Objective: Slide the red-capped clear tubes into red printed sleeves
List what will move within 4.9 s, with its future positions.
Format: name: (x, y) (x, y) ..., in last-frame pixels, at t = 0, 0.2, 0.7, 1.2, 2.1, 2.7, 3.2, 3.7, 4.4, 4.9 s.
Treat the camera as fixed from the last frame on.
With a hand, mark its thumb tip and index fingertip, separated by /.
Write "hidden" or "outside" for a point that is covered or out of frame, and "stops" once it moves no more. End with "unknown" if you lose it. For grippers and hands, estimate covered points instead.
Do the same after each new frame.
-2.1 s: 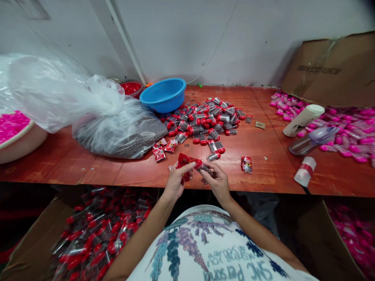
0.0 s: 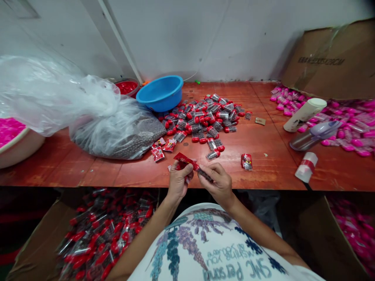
red-capped clear tube: (203, 173) (203, 171) (200, 165) (198, 161) (196, 163) (196, 163) (195, 163) stops
red printed sleeve: (186, 159) (186, 160) (189, 157) (191, 153) (188, 158) (188, 157) (188, 158) (185, 156) (192, 160) (191, 162)
left hand: (193, 164)/(189, 162) (193, 165)/(188, 164) (196, 165)/(191, 163) (194, 160)/(192, 157) (196, 163)/(190, 160) (197, 162)/(190, 154) (196, 164)/(190, 160) (194, 162)/(188, 156) (201, 167)/(194, 159) (198, 169)/(193, 161)
right hand: (202, 177)/(199, 166) (202, 175)/(200, 164) (202, 172)/(201, 162) (203, 166)/(202, 159) (199, 170)/(200, 161) (198, 171)/(200, 162) (200, 169)/(200, 162) (198, 173)/(198, 159) (199, 174)/(201, 160) (201, 176)/(201, 163)

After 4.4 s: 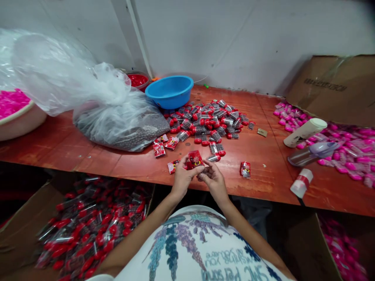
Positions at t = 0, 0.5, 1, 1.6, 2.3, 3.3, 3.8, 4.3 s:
stack of red printed sleeves: (189, 164) (188, 166) (186, 166) (188, 164) (189, 165) (195, 169) (196, 174) (193, 173)
red-capped clear tube: (199, 164) (199, 166) (198, 167) (197, 167) (197, 164) (204, 168) (237, 163) (237, 161)
red printed sleeve: (196, 159) (196, 161) (194, 163) (193, 161) (195, 162) (201, 165) (236, 160) (238, 161)
left hand: (204, 168)/(196, 159) (201, 169)/(196, 161) (200, 170)/(195, 160) (201, 166)/(194, 153) (203, 171)/(197, 154) (207, 170)/(204, 171) (201, 171)/(199, 162) (197, 169)/(194, 165)
right hand: (201, 174)/(204, 161) (201, 176)/(203, 164) (201, 178)/(204, 162) (202, 177)/(202, 166) (201, 178)/(202, 165) (207, 175)/(208, 172) (231, 170)/(233, 166) (205, 168)/(202, 162)

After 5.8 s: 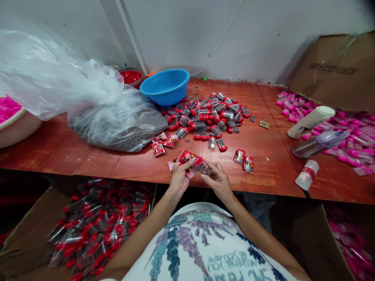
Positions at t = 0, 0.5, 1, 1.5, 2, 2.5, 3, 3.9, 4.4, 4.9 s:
stack of red printed sleeves: (186, 162) (184, 163) (188, 162) (191, 165) (193, 169) (197, 173) (198, 171) (184, 167) (185, 166) (182, 163)
red-capped clear tube: (202, 165) (201, 167) (202, 166) (206, 164) (207, 162) (206, 167) (235, 161) (232, 163) stops
red printed sleeve: (189, 158) (190, 156) (192, 156) (197, 156) (201, 157) (201, 163) (233, 158) (230, 161) stops
red-capped clear tube: (221, 145) (221, 145) (221, 145) (221, 145) (221, 145) (221, 145) (221, 145) (207, 161) (202, 163) (199, 169)
left hand: (195, 159)/(190, 156) (196, 161)/(190, 155) (201, 165)/(192, 155) (205, 166)/(198, 157) (203, 167)/(198, 157) (209, 170)/(205, 165) (203, 167)/(200, 158) (187, 161)/(185, 158) (187, 159)/(185, 156) (193, 162)/(185, 151)
right hand: (203, 175)/(204, 160) (204, 177)/(203, 161) (203, 175)/(204, 161) (204, 174)/(207, 159) (207, 172)/(207, 158) (206, 174)/(207, 168) (227, 166)/(229, 159) (210, 163)/(208, 158) (198, 170)/(202, 159) (196, 175)/(198, 163)

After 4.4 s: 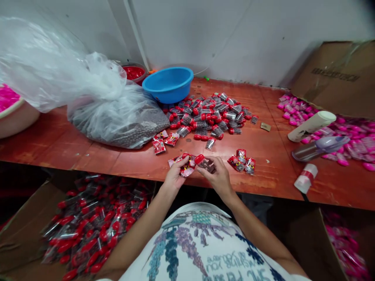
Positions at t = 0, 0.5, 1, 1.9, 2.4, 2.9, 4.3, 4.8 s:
red-capped clear tube: (204, 162) (202, 168) (202, 166) (203, 161) (202, 161) (207, 162) (238, 164) (238, 164)
red printed sleeve: hidden (187, 158) (190, 157) (196, 152) (196, 154) (201, 157) (236, 160) (236, 160)
red-capped clear tube: (210, 143) (210, 143) (210, 143) (210, 143) (210, 143) (210, 143) (210, 143) (208, 156)
left hand: (189, 157)/(187, 154) (196, 161)/(188, 149) (199, 164)/(193, 155) (202, 164)/(194, 153) (204, 165)/(196, 156) (203, 166)/(199, 150) (191, 158)/(187, 156) (185, 155)/(182, 158)
right hand: (200, 169)/(205, 158) (198, 174)/(200, 162) (201, 173)/(202, 160) (206, 168)/(205, 163) (205, 168)/(205, 163) (207, 170)/(208, 157) (201, 157)/(197, 150) (206, 159)/(205, 148)

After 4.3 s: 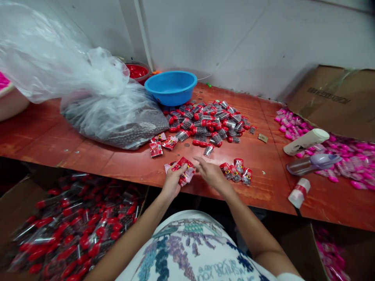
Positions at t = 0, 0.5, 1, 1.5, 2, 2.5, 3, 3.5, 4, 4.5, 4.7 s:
red-capped clear tube: (209, 150) (204, 162) (197, 174) (197, 174) (199, 174) (200, 174) (200, 174) (200, 168) (197, 172) stops
red printed sleeve: hidden hidden hidden (184, 163) (187, 162) (187, 161) (189, 165) (195, 160) (191, 163) (191, 163) (194, 165)
left hand: (189, 165)/(185, 162) (183, 161)/(180, 164) (188, 161)/(184, 162) (193, 166)/(188, 163) (195, 168)/(189, 160) (197, 170)/(192, 158) (201, 173)/(194, 159) (198, 171)/(191, 163) (198, 171)/(193, 164) (199, 169)/(191, 164) (201, 173)/(195, 167)
right hand: (199, 164)/(196, 156) (204, 166)/(203, 155) (198, 182)/(197, 165) (199, 182)/(199, 168) (202, 182)/(200, 170) (204, 182)/(201, 169) (204, 182)/(202, 171) (206, 178)/(205, 169) (202, 180)/(201, 172) (202, 181)/(202, 173) (203, 179)/(205, 171)

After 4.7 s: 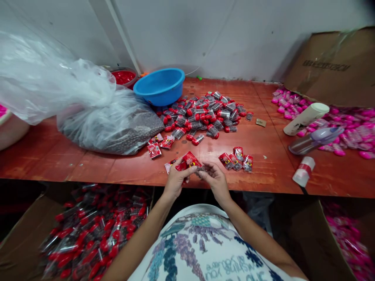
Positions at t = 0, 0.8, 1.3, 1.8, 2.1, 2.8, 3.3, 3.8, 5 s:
stack of red printed sleeves: (183, 165) (191, 167) (191, 168) (174, 165) (173, 167) (177, 165) (177, 164) (179, 163) (185, 164)
red-capped clear tube: (197, 165) (205, 165) (235, 163) stops
red printed sleeve: (191, 160) (201, 161) (232, 159) stops
red-capped clear tube: (197, 140) (197, 140) (197, 140) (196, 140) (194, 155) (193, 168) (196, 170) (197, 166) (197, 165)
red printed sleeve: hidden hidden hidden hidden hidden (181, 161) (181, 161) (186, 159) (190, 160)
left hand: (197, 167)/(191, 162) (202, 169)/(197, 159) (198, 166)/(192, 157) (176, 158)/(175, 158) (174, 158)/(172, 158) (182, 158)/(179, 157) (190, 163)/(184, 156) (193, 166)/(189, 155) (199, 166)/(193, 158)
right hand: (201, 173)/(202, 164) (212, 169)/(211, 159) (204, 169)/(202, 159) (199, 143)/(194, 139) (195, 158)/(192, 154) (195, 172)/(194, 164) (197, 173)/(195, 164) (200, 170)/(198, 163) (199, 174)/(198, 161)

